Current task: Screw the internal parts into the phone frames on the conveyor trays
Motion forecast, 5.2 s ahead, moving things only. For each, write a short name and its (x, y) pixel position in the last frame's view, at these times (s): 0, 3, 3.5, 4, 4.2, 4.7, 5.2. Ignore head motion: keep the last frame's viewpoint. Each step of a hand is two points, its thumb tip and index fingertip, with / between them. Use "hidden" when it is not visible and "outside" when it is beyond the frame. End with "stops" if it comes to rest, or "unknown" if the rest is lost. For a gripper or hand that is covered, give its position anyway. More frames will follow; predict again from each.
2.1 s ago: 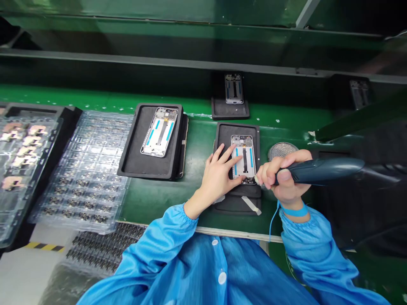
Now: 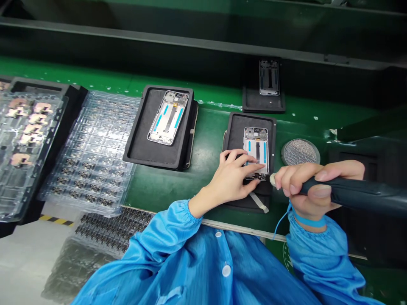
dark teal electric screwdriver: hidden (377, 177) (373, 169) (351, 171) (405, 163) (405, 143) (395, 142)
black foam tray with phone frame: (251, 152) (251, 152) (251, 152) (251, 152) (248, 153) (247, 174) (249, 177)
left hand: (257, 179)/(262, 171) (385, 177)/(372, 155) (385, 210)/(321, 186) (288, 123)/(293, 117) (247, 128)/(248, 116) (247, 152)/(248, 139) (248, 155)/(250, 145)

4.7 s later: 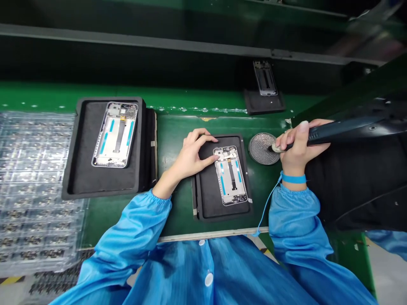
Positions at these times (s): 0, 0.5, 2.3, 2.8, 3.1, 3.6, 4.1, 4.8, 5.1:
dark teal electric screwdriver: (337, 132) (330, 132) (238, 136) (335, 157) (320, 159) (299, 162) (346, 142) (331, 137) (325, 136)
black foam tray with phone frame: (222, 177) (224, 180) (217, 183) (198, 121) (222, 60) (230, 69) stops
black foam tray with phone frame: (263, 86) (263, 86) (263, 86) (263, 86) (263, 86) (272, 84) (267, 86) (220, 183) (219, 186)
left hand: (217, 156)/(216, 143) (219, 159)/(220, 148) (193, 151)/(189, 140) (173, 93)/(162, 81) (213, 27)/(204, 46) (274, 112)/(275, 108) (255, 96)/(255, 95) (192, 220)/(202, 223) (198, 225)/(202, 223)
right hand: (302, 121)/(306, 130) (293, 123)/(300, 130) (204, 140)/(221, 144) (320, 133)/(311, 141) unknown

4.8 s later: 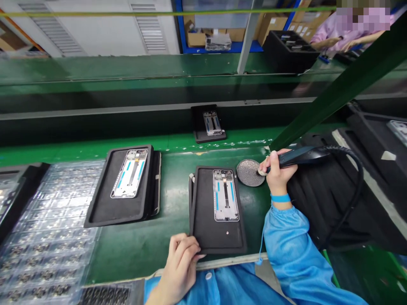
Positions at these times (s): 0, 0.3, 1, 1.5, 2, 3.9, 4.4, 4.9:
dark teal electric screwdriver: (294, 158) (289, 157) (288, 159) (281, 159) (245, 154) hidden (278, 174) (284, 174)
small dark phone component: hidden hidden hidden hidden hidden (57, 248) (233, 221) (233, 222)
left hand: (192, 248)/(201, 250) (198, 254)/(202, 251) (216, 178)/(219, 172) (217, 179)/(219, 172) (219, 181)/(220, 171) (53, 251)/(61, 246) (231, 222)/(234, 220) (230, 223)/(232, 222)
right hand: (271, 151)/(277, 156) (268, 152)/(273, 156) (265, 155)/(275, 158) (260, 155)/(272, 158) (220, 156)/(230, 157) unknown

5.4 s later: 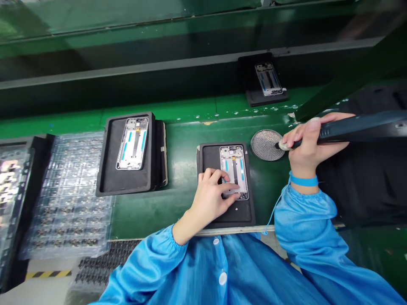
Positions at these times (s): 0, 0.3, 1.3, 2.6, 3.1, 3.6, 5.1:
dark teal electric screwdriver: (347, 130) (332, 127) (327, 126) (288, 195) (283, 201) (357, 137) (307, 127)
black foam tray with phone frame: (226, 184) (226, 184) (226, 184) (226, 184) (226, 179) (210, 130) (214, 88)
left hand: (237, 194)/(238, 188) (236, 187)/(236, 179) (237, 191)/(238, 180) (239, 186)/(242, 179) (210, 169)/(205, 157) (190, 124)/(190, 121) (222, 162)/(224, 151)
right hand: (313, 117)/(319, 125) (300, 118)/(305, 125) (292, 119)/(301, 125) (251, 192)/(266, 188) (239, 194)/(256, 191) (327, 119)/(339, 123) (274, 124)/(284, 128)

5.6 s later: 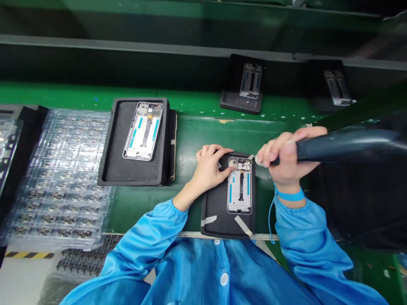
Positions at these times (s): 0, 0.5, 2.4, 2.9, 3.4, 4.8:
dark teal electric screwdriver: (334, 147) (295, 148) (305, 162) (317, 157) (327, 155) (356, 144)
taped black foam tray with phone frame: (229, 195) (231, 196) (231, 196) (231, 196) (231, 196) (228, 169)
small dark phone component: hidden hidden (51, 199) (246, 209) (246, 205) (242, 179)
left hand: (233, 168)/(233, 153) (236, 168)/(235, 153) (53, 197)/(41, 199) (244, 208)/(245, 211) (241, 205)/(246, 202) (234, 176)/(236, 164)
right hand: (286, 142)/(294, 145) (254, 144)/(266, 146) (275, 155)/(295, 153) (284, 144)/(291, 148) (288, 141)/(293, 146) (316, 134)/(319, 139)

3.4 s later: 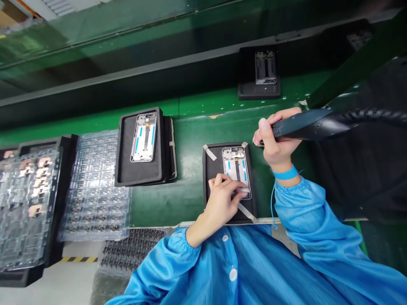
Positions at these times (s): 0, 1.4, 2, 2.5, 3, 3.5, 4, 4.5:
dark teal electric screwdriver: (300, 125) (332, 109) (321, 112) (278, 144) (271, 149) (266, 158) (298, 146) (325, 133)
taped black foam tray with phone frame: (229, 183) (223, 160) (223, 159) (223, 159) (223, 159) (221, 163) (194, 84) (189, 82)
small dark phone component: (247, 191) (239, 168) (239, 168) (239, 168) (239, 168) hidden hidden hidden
left hand: (243, 194)/(247, 189) (233, 167)/(232, 155) (232, 169)/(230, 155) (232, 168)/(234, 156) (232, 168)/(234, 157) (236, 197)/(231, 167) (217, 121)/(215, 102) (116, 154)/(120, 153)
right hand: (259, 120)/(271, 124) (288, 108)/(300, 113) (276, 114)/(290, 117) (244, 152)/(258, 147) (232, 160)/(243, 155) (232, 160)/(244, 157) (267, 134)/(280, 137) (292, 120)/(303, 124)

